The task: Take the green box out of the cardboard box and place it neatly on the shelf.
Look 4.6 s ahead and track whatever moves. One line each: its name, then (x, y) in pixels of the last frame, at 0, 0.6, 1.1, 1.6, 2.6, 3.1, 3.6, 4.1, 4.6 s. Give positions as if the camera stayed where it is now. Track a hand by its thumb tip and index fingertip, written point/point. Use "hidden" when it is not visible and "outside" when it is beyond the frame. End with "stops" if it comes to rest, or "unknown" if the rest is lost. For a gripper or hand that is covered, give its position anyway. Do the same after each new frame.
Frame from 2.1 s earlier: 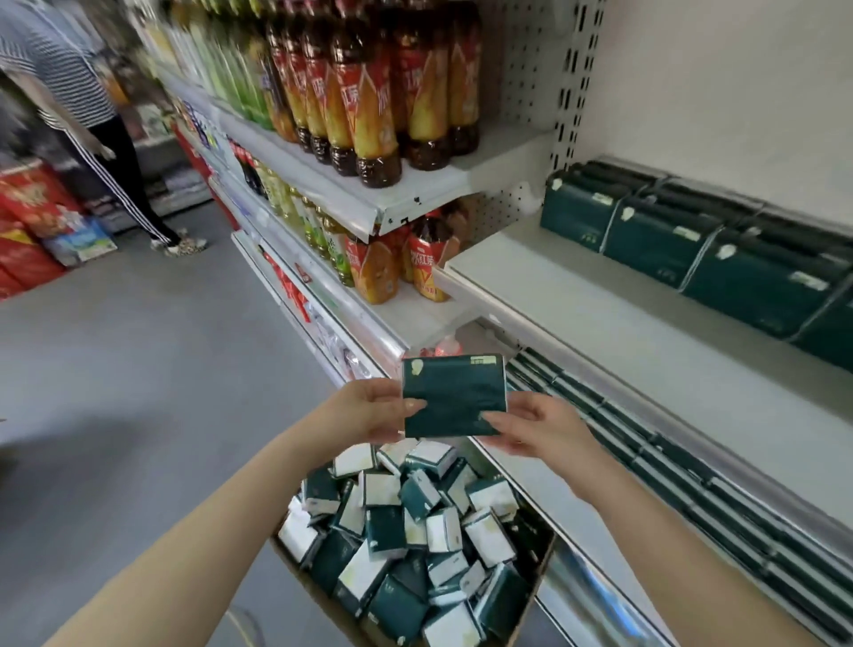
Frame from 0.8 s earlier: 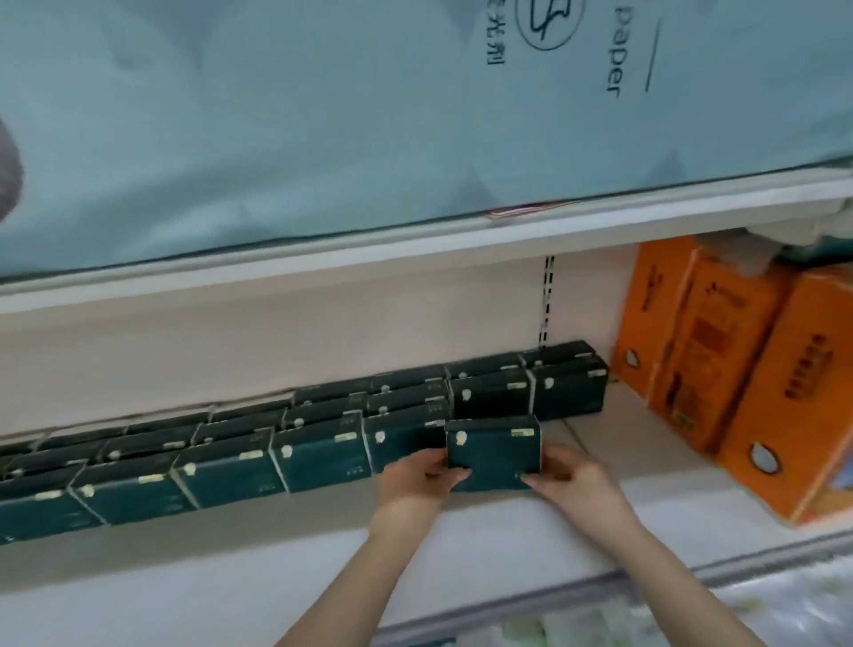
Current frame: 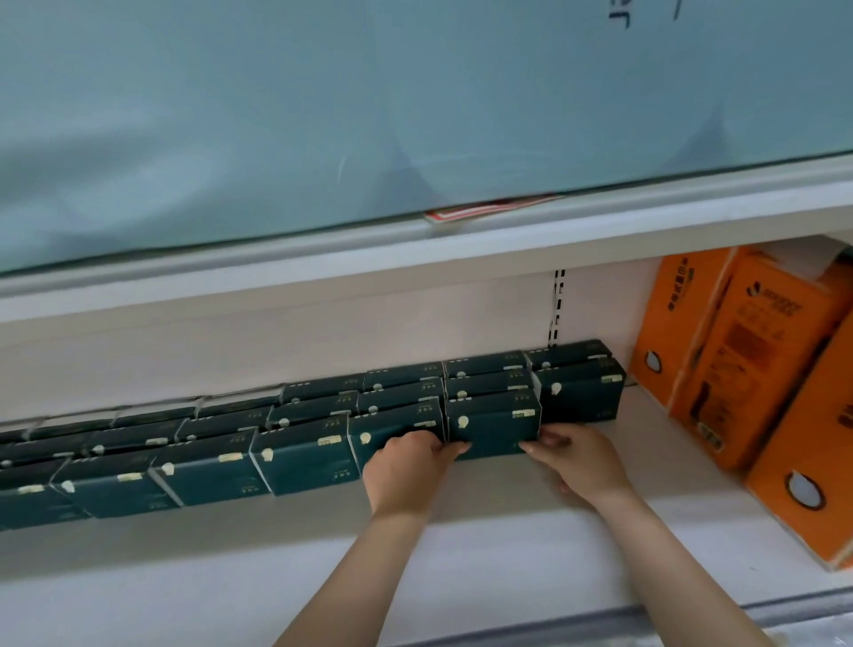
left hand: (463, 434)/(427, 464) (471, 459)/(446, 459) (269, 609)/(262, 487) outside outside outside outside outside outside
right hand: (521, 441)/(522, 436) (525, 445)/(538, 430) (322, 586)/(345, 455) outside outside outside outside outside outside

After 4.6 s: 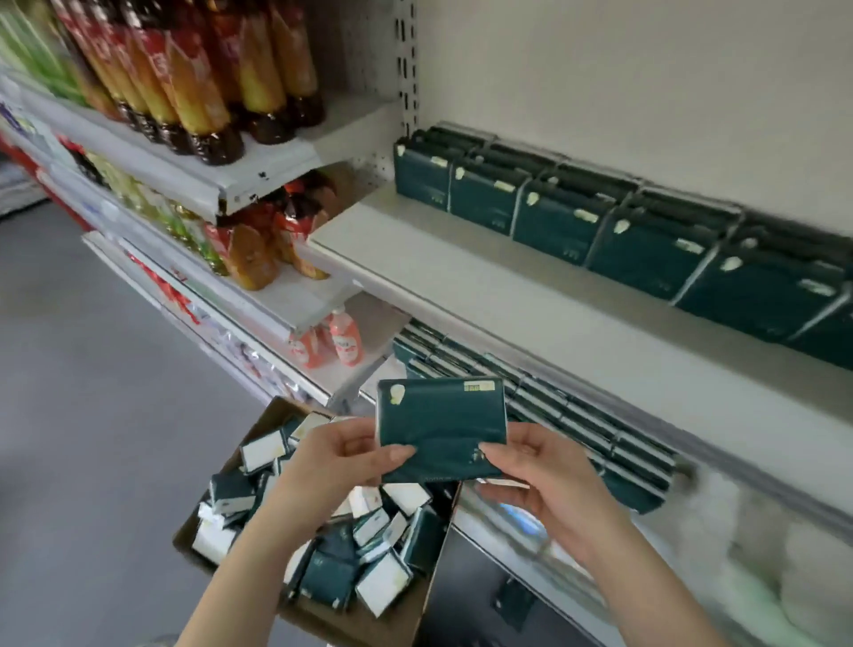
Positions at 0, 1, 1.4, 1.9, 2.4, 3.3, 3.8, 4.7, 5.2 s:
green tissue box: (441, 430) outside outside outside outside outside outside hidden hidden
left hand: (415, 448)/(409, 430) outside outside outside outside outside outside (279, 409)/(248, 342) (225, 447)/(209, 431)
right hand: (484, 459)/(478, 443) outside outside outside outside outside outside (325, 414)/(309, 336) (285, 431)/(302, 391)

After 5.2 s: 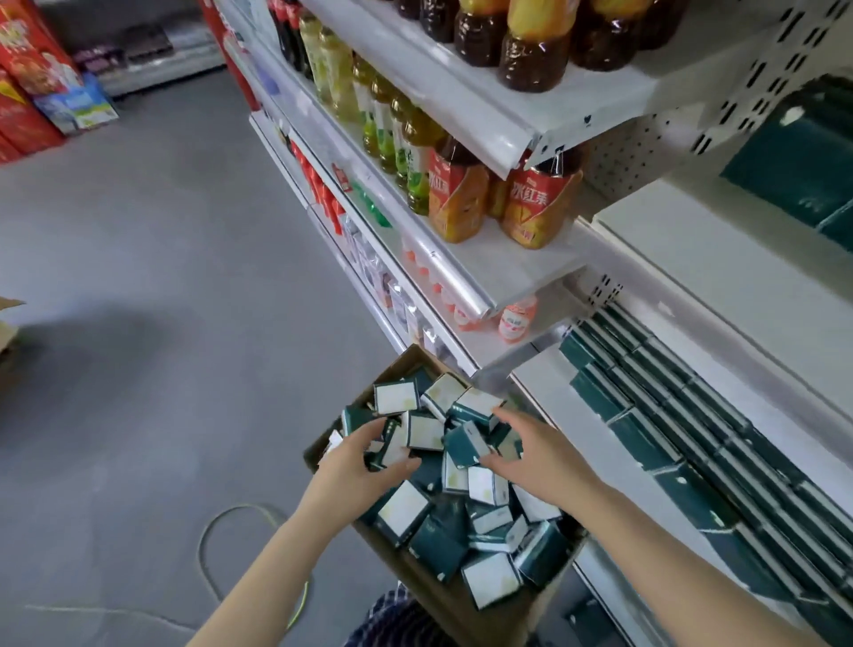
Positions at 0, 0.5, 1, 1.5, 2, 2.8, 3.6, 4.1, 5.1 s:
green tissue box: (467, 444) (467, 444) (456, 444) (471, 450) (540, 483) (620, 405) (741, 226) (759, 192) (768, 176)
left hand: (419, 457)/(386, 414) (433, 446)/(418, 434) (446, 446)/(436, 429) (475, 463)/(482, 436) (520, 463)/(513, 451) (571, 373)/(576, 364) (693, 217)/(695, 201) (705, 194)/(707, 186) (661, 261)/(672, 165)
right hand: (477, 453)/(492, 402) (467, 440)/(485, 428) (464, 449)/(471, 449) (480, 465)/(478, 448) (555, 485)/(576, 448) (647, 433)/(652, 431) (769, 265)/(778, 271) (800, 233)/(801, 259) (745, 316)/(807, 249)

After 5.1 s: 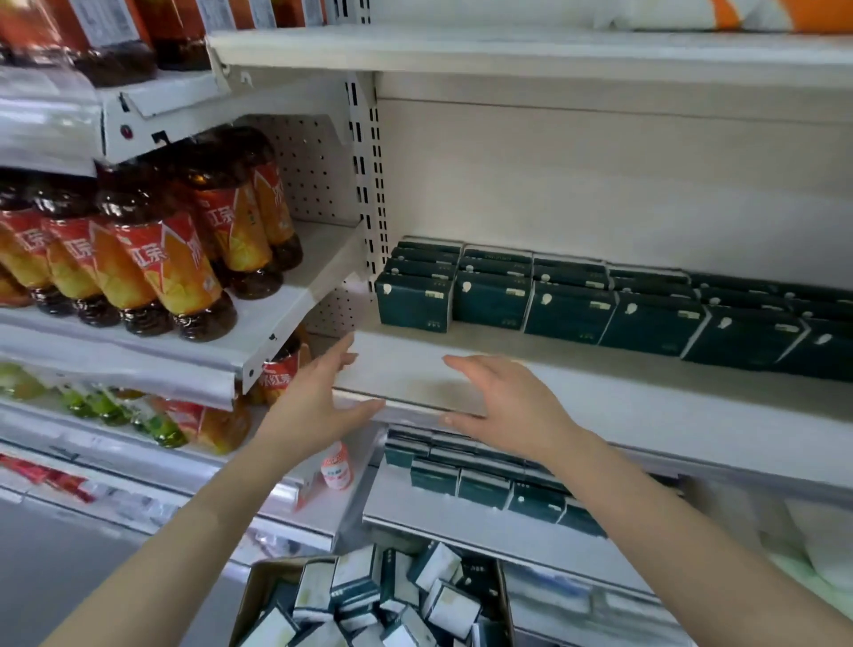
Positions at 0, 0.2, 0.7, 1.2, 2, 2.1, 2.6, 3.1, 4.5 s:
green tissue box: outside outside outside outside outside outside outside (399, 636) (483, 344)
left hand: (382, 400)/(351, 333) (371, 459)/(348, 394) (377, 646)/(356, 576) outside outside outside outside outside (451, 347)/(442, 341)
right hand: (443, 412)/(445, 353) (436, 475)/(435, 385) (444, 627)/(453, 557) outside outside outside outside (428, 631)/(427, 630) (517, 362)/(516, 348)

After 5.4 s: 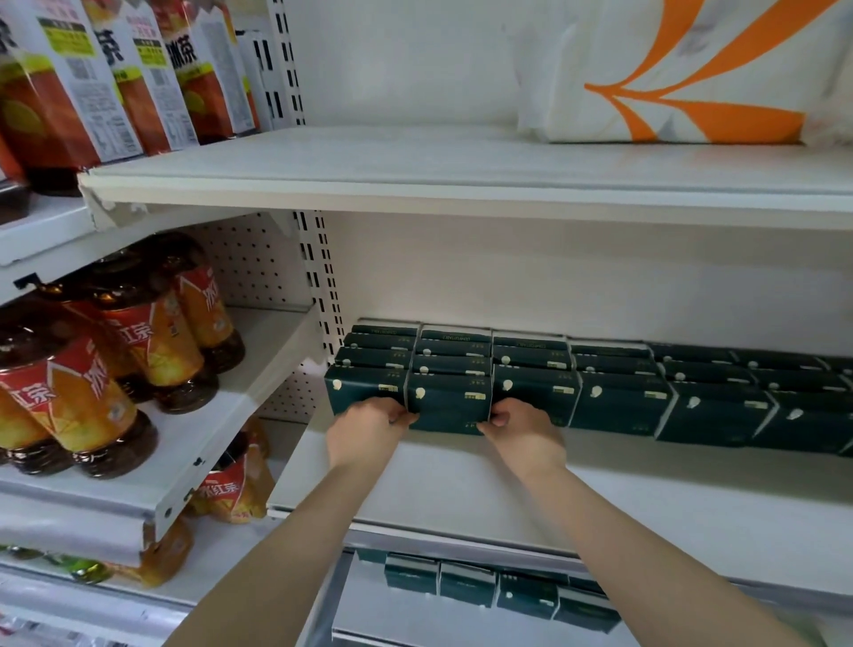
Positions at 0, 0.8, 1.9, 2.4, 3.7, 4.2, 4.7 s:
left hand: (411, 409)/(404, 412) (394, 434)/(381, 418) outside outside outside outside outside
right hand: (483, 418)/(485, 417) (490, 427)/(493, 406) outside outside outside outside outside

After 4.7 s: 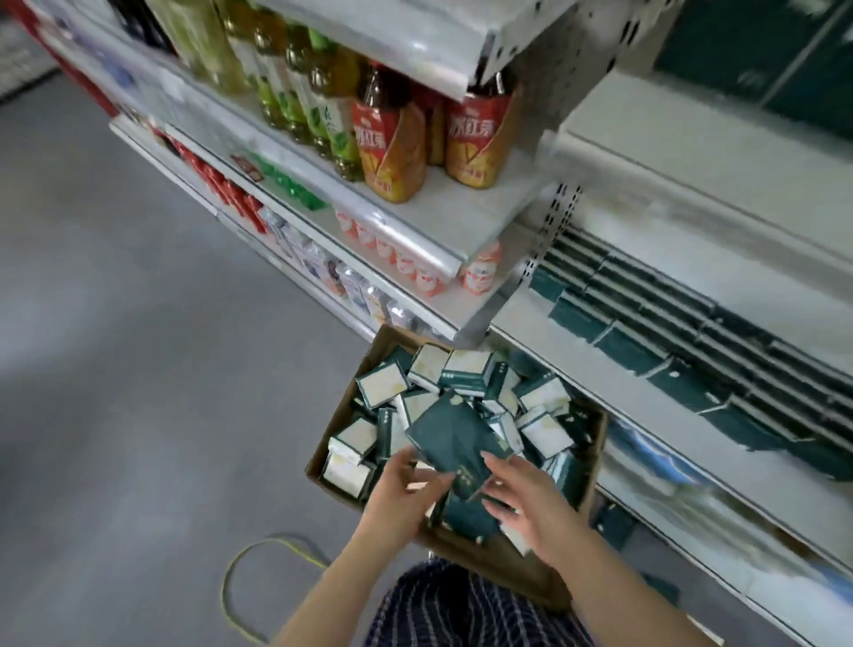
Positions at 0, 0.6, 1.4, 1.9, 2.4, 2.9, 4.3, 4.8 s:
green tissue box: (457, 442) (603, 426) outside outside outside outside outside outside
left hand: (454, 474)/(421, 451) (578, 416)/(570, 414) outside outside outside outside (788, 172)/(780, 57) (480, 320)/(447, 264)
right hand: (480, 459)/(491, 474) (654, 429)/(638, 424) outside outside outside outside (815, 254)/outside (559, 356)/(549, 277)

